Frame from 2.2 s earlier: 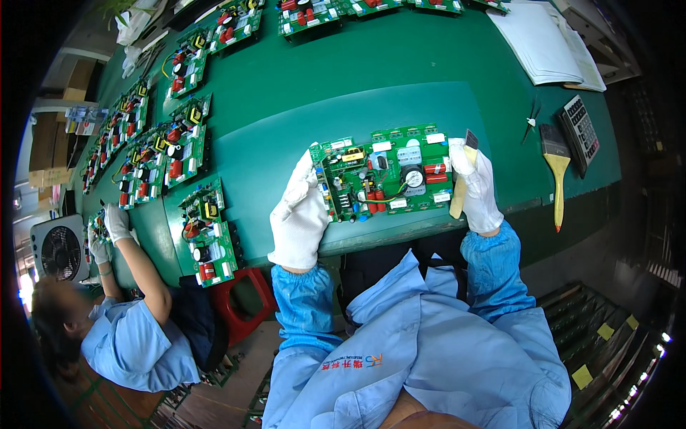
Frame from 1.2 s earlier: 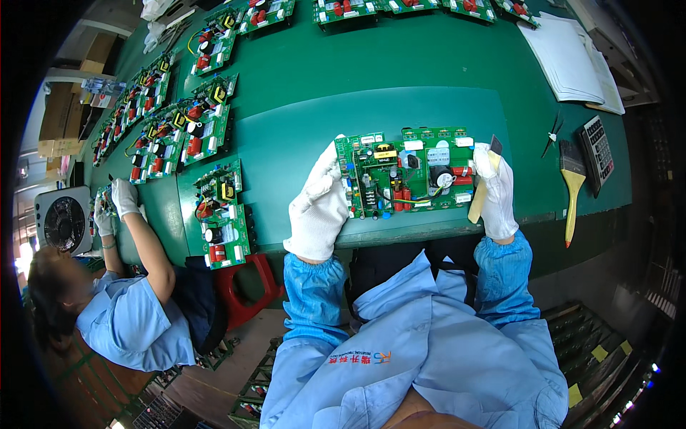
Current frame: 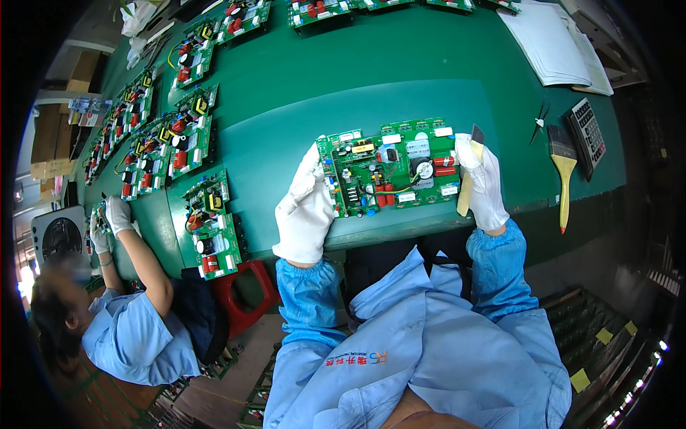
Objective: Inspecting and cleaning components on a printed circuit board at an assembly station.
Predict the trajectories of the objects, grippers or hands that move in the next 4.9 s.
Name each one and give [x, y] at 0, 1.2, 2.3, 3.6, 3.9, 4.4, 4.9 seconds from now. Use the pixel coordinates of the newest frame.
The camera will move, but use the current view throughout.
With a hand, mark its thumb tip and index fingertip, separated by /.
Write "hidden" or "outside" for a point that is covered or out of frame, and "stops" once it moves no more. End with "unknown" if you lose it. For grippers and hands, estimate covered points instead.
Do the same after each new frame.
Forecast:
green populated circuit board: [389, 168] [388, 169] [389, 168] [399, 170] [413, 179] [394, 142] [409, 149]
scraper blade with taped handle: [469, 172] [470, 171] [468, 171] [470, 169] [477, 176] [504, 173] [486, 163]
left hand: [308, 181]/[325, 143] [309, 179]/[324, 145] [316, 187]/[327, 140] [332, 187]/[314, 145] [357, 189]/[352, 151] [352, 147]/[344, 115] [332, 134]/[362, 121]
right hand: [463, 146]/[451, 145] [463, 149]/[453, 141] [460, 149]/[450, 143] [459, 144]/[452, 140] [469, 142]/[451, 150] [510, 137]/[481, 138] [489, 136]/[474, 128]

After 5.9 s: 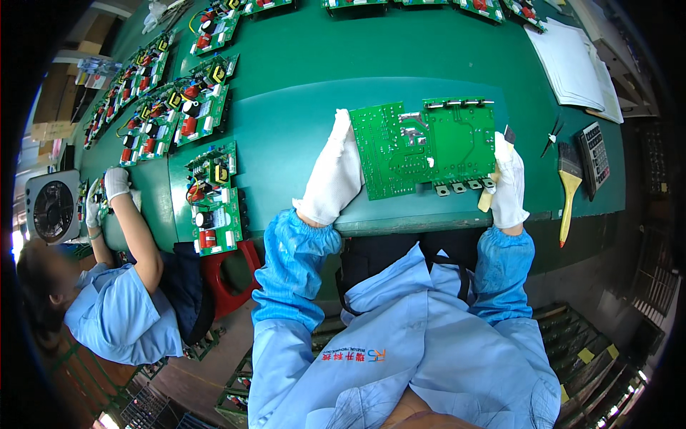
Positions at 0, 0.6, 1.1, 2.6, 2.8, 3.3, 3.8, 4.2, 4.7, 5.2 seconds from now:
right hand: [499, 147]/[489, 137] [500, 149]/[486, 140] [500, 149]/[486, 141] [497, 148]/[484, 144] [496, 148]/[484, 145] [497, 148]/[484, 146] [496, 148]/[484, 146] [497, 149]/[483, 147] [497, 148]/[484, 146] [494, 149]/[479, 150]

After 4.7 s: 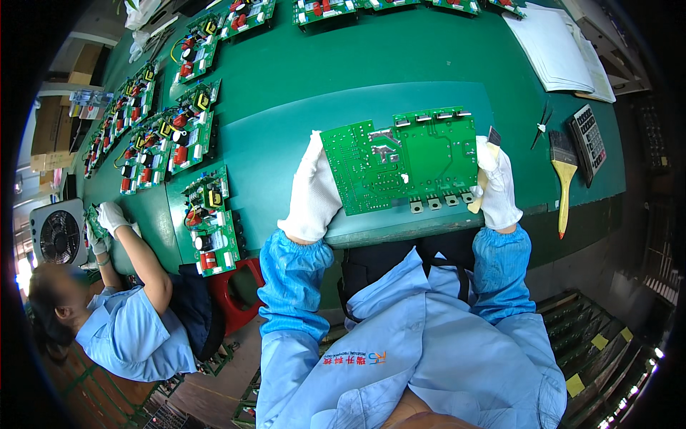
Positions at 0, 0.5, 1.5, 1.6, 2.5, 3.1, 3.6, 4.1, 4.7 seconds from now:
green populated circuit board: [402, 162] [399, 164] [398, 168] [398, 168] [398, 168] [397, 168] [403, 176] [403, 188] [403, 181]
scraper blade with taped handle: [485, 169] [483, 169] [423, 150] [423, 150] [435, 153] [430, 181] [484, 193] [429, 248] [392, 247]
left hand: [312, 134]/[348, 127] [313, 132]/[351, 131] [330, 129]/[350, 149] [330, 129]/[349, 150] [330, 128]/[350, 149] [332, 127]/[348, 150] [325, 175]/[344, 138] [340, 205]/[362, 175] [336, 190]/[360, 169]
right hand: [481, 146]/[469, 145] [478, 148]/[464, 150] [429, 151]/[427, 142] [428, 151]/[427, 142] [428, 156]/[428, 135] [416, 185]/[423, 158] [469, 185]/[473, 160] [438, 238]/[428, 207] [403, 243]/[395, 215]

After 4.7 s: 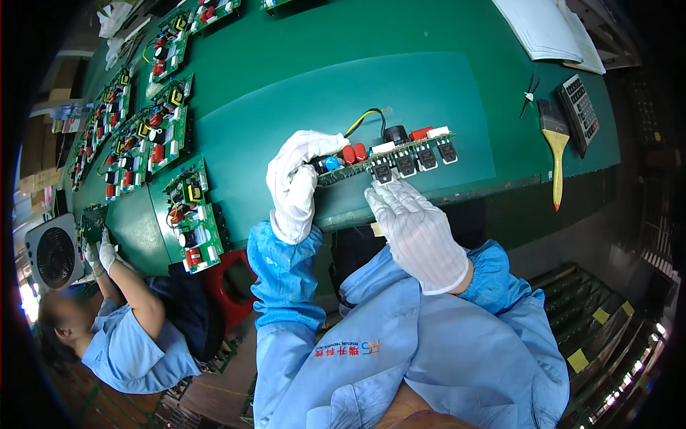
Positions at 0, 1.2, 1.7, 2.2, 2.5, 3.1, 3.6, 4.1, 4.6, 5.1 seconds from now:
green populated circuit board: [382, 157] [357, 139] [395, 91] [398, 122] [398, 124] [400, 128] [398, 120] [396, 119] [400, 122] [380, 128]
scraper blade with taped handle: [378, 228] [456, 189] [479, 97] [461, 207] [390, 214] [361, 223] [495, 167] [480, 148] [480, 149] [464, 143]
left hand: [309, 171]/[336, 149] [259, 137]/[305, 127] [297, 141]/[301, 93] [326, 146]/[343, 110] [325, 149]/[345, 115] [326, 146]/[345, 112] [319, 130]/[339, 101] [317, 129]/[337, 100] [323, 138]/[344, 109] [290, 116]/[318, 109]
right hand: [389, 224]/[378, 195] [431, 181]/[427, 169] [445, 77]/[446, 34] [423, 192]/[420, 161] [390, 196]/[382, 168] [359, 211]/[347, 181] [500, 126]/[486, 107] [469, 115]/[455, 112] [465, 117]/[457, 120] [461, 112]/[453, 127]

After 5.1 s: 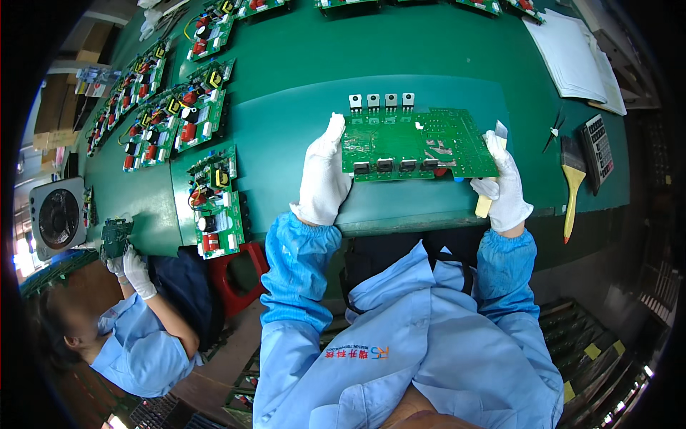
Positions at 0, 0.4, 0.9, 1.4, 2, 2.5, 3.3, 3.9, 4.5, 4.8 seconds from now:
green populated circuit board: [418, 143] [420, 147] [420, 151] [422, 159] [421, 164] [415, 168] stops
scraper blade with taped handle: [492, 168] [494, 170] [495, 171] [507, 164] [506, 167] [503, 172] stops
left hand: [336, 117]/[361, 115] [336, 118]/[364, 116] [330, 116]/[367, 118] [331, 124]/[367, 120] [329, 127]/[365, 124] [322, 127]/[362, 126] [310, 131]/[352, 123] [316, 128]/[350, 121] stops
right hand: [493, 139]/[484, 152] [500, 144]/[486, 149] [499, 148]/[486, 148] [504, 158]/[489, 143] [500, 159]/[492, 152] [494, 168]/[491, 160] [490, 171]/[488, 160] [487, 172]/[486, 164] [492, 167]/[484, 164] [492, 163]/[480, 166]

